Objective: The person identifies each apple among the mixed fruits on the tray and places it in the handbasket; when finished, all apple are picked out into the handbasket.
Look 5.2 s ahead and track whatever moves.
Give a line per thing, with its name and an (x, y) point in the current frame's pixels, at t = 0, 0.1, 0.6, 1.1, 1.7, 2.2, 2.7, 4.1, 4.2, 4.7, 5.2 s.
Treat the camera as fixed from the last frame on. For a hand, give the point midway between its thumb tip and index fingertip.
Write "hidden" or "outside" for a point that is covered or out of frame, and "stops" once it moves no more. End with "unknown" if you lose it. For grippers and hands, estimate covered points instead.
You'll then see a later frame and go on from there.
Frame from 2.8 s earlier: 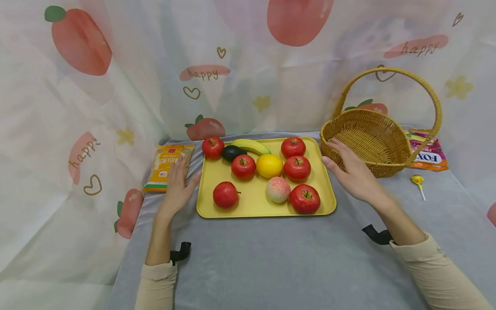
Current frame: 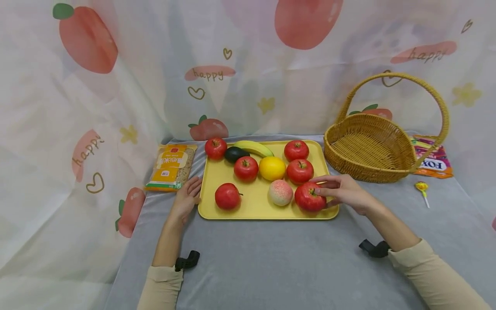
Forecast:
red apple: (310, 197) (311, 195) (314, 186) (321, 172) (328, 158) (335, 147) (341, 140) (346, 142) (345, 143) (339, 145) (341, 146)
right hand: (321, 187) (322, 185) (327, 175) (335, 161) (342, 147) (350, 136) (355, 129) (358, 133) (357, 134) (354, 137) (352, 133)

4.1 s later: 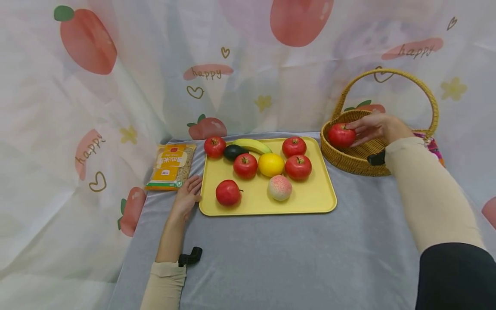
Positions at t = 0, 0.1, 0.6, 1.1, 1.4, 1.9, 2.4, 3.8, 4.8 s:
right hand: (352, 128) (352, 130) (349, 133) (347, 129) (351, 120) (341, 115) (324, 133) (310, 160) (313, 154)

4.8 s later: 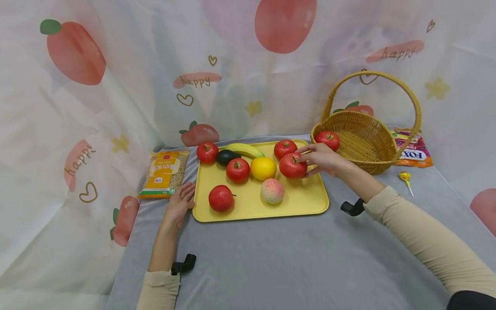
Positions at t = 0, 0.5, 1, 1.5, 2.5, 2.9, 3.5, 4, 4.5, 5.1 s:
red apple: (293, 166) (301, 153) (320, 134) (330, 123) (338, 117) (341, 121) (341, 126) (338, 131) stops
right hand: (304, 157) (312, 143) (331, 124) (340, 115) (351, 110) (353, 114) (357, 117) (356, 122) (356, 118) (350, 113)

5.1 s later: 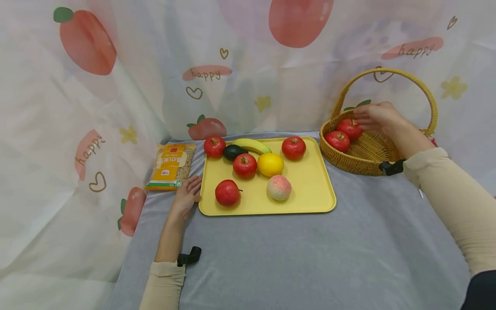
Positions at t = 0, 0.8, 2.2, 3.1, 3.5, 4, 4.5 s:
right hand: (362, 111) (348, 114) (323, 129) (310, 140) stops

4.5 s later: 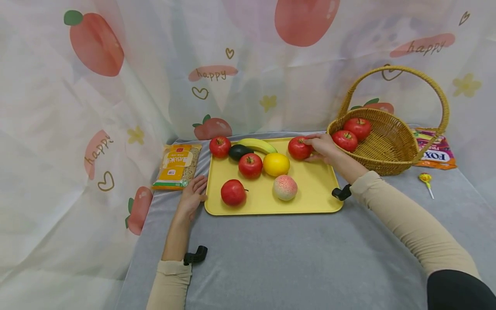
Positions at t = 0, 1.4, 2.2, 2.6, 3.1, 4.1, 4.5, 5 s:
red apple: (300, 148) (300, 147) (301, 143) (301, 142) (303, 141) (313, 138) (317, 138) (324, 137)
right hand: (313, 140) (313, 138) (313, 134) (313, 133) (315, 132) (325, 128) (330, 128) (337, 127)

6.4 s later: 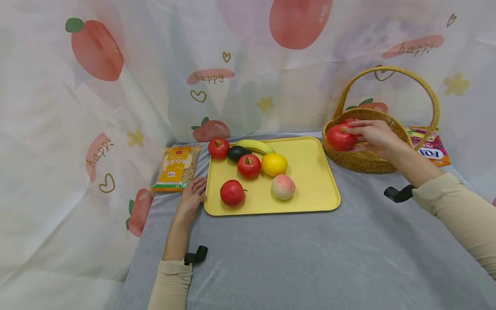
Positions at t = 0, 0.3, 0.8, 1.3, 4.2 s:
red apple: (341, 138) (347, 138) (355, 139) (364, 139) (365, 151)
right hand: (354, 127) (360, 127) (369, 127) (378, 128) (372, 141)

